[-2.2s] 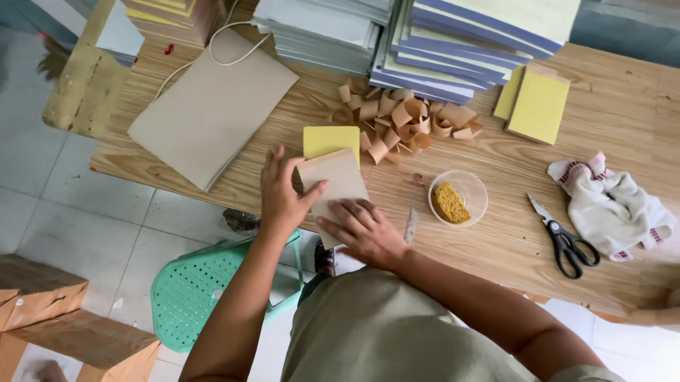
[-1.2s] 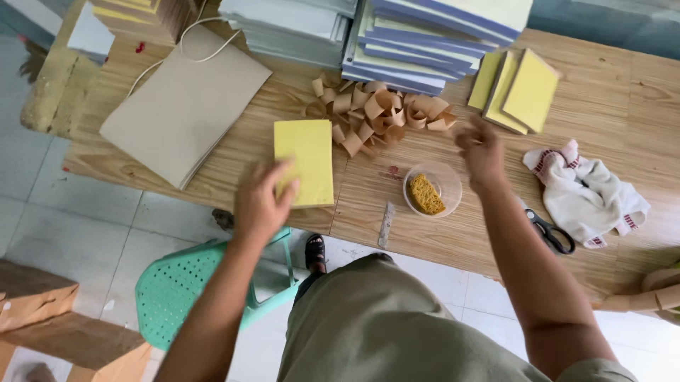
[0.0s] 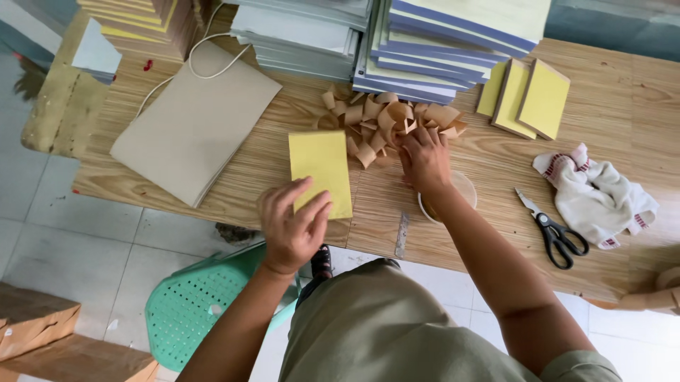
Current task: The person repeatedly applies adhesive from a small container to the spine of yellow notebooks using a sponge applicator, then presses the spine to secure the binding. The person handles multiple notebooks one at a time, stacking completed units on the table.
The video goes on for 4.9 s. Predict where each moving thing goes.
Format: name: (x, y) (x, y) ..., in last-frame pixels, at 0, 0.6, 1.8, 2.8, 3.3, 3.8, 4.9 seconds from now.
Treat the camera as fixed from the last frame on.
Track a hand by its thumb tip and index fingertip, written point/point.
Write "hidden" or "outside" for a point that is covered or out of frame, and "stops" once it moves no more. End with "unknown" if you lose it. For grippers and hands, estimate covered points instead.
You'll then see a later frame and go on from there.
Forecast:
brown paper tape strip: (408, 128) (449, 202) (472, 218) (445, 197) (450, 206) (465, 222) (316, 225)
left hand: (329, 202)/(329, 192) (446, 200)/(429, 196) (476, 240)/(490, 206) (441, 195)/(439, 205) (453, 218)/(449, 185) (450, 222)/(464, 212) (295, 222)/(288, 218)
right hand: (399, 150)/(401, 145) (465, 202)/(465, 196) (482, 229)/(483, 230) (458, 216)/(461, 212) (456, 216)/(459, 208) (476, 237)/(480, 224) (337, 220)/(347, 208)

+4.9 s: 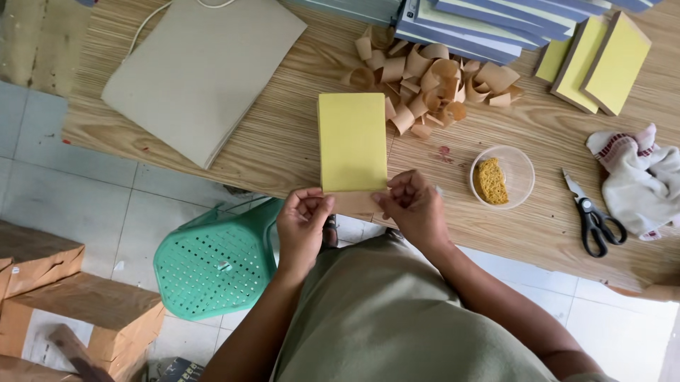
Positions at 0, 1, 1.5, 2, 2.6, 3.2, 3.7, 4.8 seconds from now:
yellow notebook with brown back: (353, 142) (353, 142) (352, 140) (354, 144) (354, 155) (359, 173) (358, 172) (366, 178)
brown paper tape strip: (354, 203) (354, 198) (356, 195) (355, 197) (364, 212) (354, 129) (353, 127) (361, 137)
left hand: (330, 197)/(320, 191) (330, 191)/(321, 190) (330, 182)/(314, 182) (319, 187)/(320, 178) (356, 203)/(358, 204) (343, 135)/(338, 120) (345, 137)/(317, 128) (356, 153)/(335, 132)
right hand: (378, 198)/(390, 185) (376, 192)/(388, 181) (386, 175)/(388, 177) (386, 179)/(387, 175) (380, 203)/(372, 197) (365, 132)/(366, 116) (373, 131)/(378, 114) (380, 220)/(368, 198)

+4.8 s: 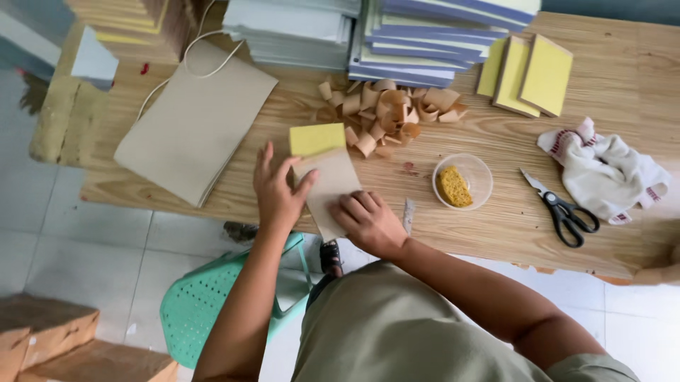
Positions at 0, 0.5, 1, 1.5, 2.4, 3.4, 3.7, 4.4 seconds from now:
yellow notebook with brown back: (330, 193) (593, 109) (554, 76) stops
brown paper tape strip: hidden hidden (383, 119) (493, 172) (461, 197) (485, 189) (469, 193) (487, 208)
left hand: (318, 173)/(300, 158) (366, 217)/(340, 168) (392, 130)/(390, 124) (504, 192)/(499, 197) (468, 213)/(467, 179) (486, 188)/(477, 189) (472, 201)/(466, 176) (480, 227)/(479, 179)
right hand: (343, 225)/(331, 208) (637, 119)/(648, 106) (511, 150)/(519, 137) (478, 197)/(495, 198) (461, 199)/(461, 194) (490, 202)/(501, 194) (474, 203)/(482, 195) (508, 227)/(513, 213)

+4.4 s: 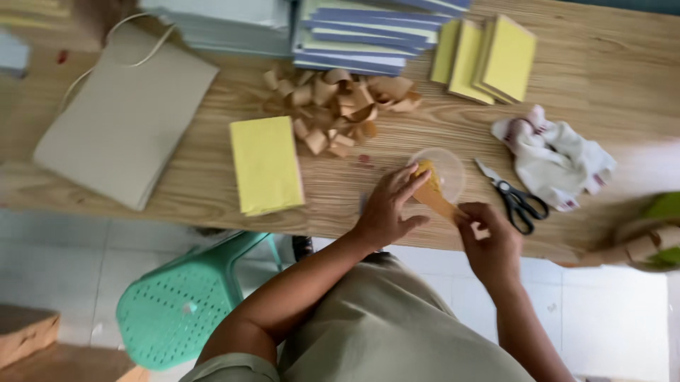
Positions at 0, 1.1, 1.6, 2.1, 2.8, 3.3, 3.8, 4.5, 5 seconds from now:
yellow notebook with brown back: (266, 164) (266, 164) (266, 164) (266, 164) (266, 164) (265, 163) (268, 180) (265, 206) (277, 199)
brown paper tape strip: (438, 202) (266, 213) (268, 212) (268, 211) (273, 210) (272, 210) (277, 224) (243, 163) (257, 161)
left hand: (432, 221)/(430, 172) (244, 210)/(236, 208) (247, 207)/(239, 208) (244, 205)/(239, 208) (243, 205)/(241, 206) (250, 200)/(234, 195) (242, 235)/(228, 211) (236, 172)/(239, 164) (247, 165)/(238, 161)
right hand: (458, 221)/(462, 207) (294, 207)/(301, 196) (293, 204)/(301, 195) (293, 203)/(302, 194) (304, 203)/(307, 193) (287, 197)/(300, 184) (321, 202)/(315, 194) (255, 166)/(247, 154) (269, 159)/(270, 151)

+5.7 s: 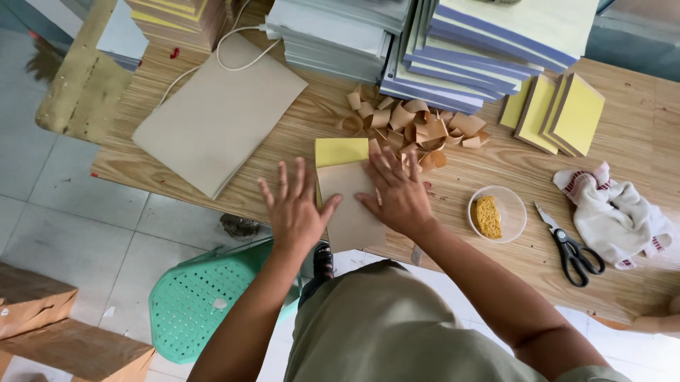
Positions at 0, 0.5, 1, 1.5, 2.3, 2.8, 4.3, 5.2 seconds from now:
yellow notebook with brown back: (352, 205) (352, 203) (594, 156) (595, 132) stops
brown paper tape strip: hidden hidden hidden (399, 158) (490, 179) (550, 214) (549, 237) (507, 225)
left hand: (340, 195)/(311, 164) (348, 191)/(321, 171) (384, 218)/(378, 200) (417, 184)/(419, 181) (471, 184)/(479, 190) (550, 213)/(548, 208) (548, 239)/(530, 231) (504, 246)/(504, 213)
right hand: (353, 196)/(364, 160) (361, 236)/(346, 224) (638, 162)/(644, 164) (548, 156)/(563, 139) (496, 209)/(498, 193) (532, 221)/(545, 210) (558, 244)/(562, 247) (505, 234)/(514, 228)

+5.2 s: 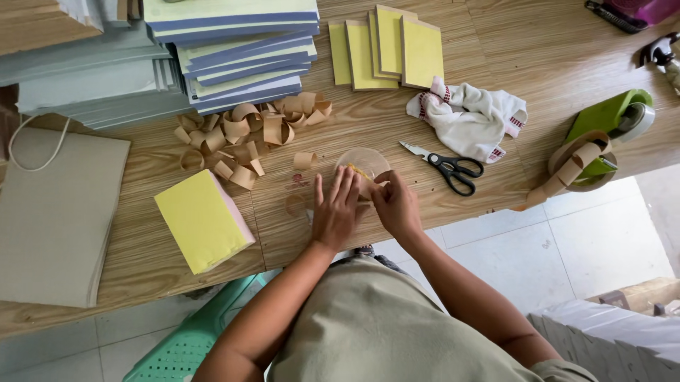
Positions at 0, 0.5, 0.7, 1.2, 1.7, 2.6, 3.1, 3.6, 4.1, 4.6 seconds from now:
yellow notebook with brown back: (201, 221) (201, 221) (201, 221) (201, 221) (201, 221) (196, 220) (209, 230) (174, 240) (225, 248) (226, 249)
brown paper tape strip: (369, 185) (371, 197) (331, 216) (219, 268) (217, 263) (215, 265) (231, 266) (194, 276) (187, 221) (191, 221)
left hand: (373, 205)/(359, 175) (377, 213)/(365, 166) (315, 219)/(311, 214) (197, 280)/(196, 280) (195, 271)/(189, 269) (202, 255)/(181, 264) (191, 288)/(189, 278) (176, 279)/(181, 269) (179, 231)/(170, 225) (174, 227)/(168, 219)
right hand: (373, 192)/(377, 183) (386, 208)/(385, 197) (354, 220)/(352, 208) (239, 248)/(236, 236) (234, 246)/(239, 229) (218, 248)/(238, 230) (257, 238)/(253, 234) (204, 263)/(198, 263) (197, 218)/(194, 208) (205, 220)/(199, 212)

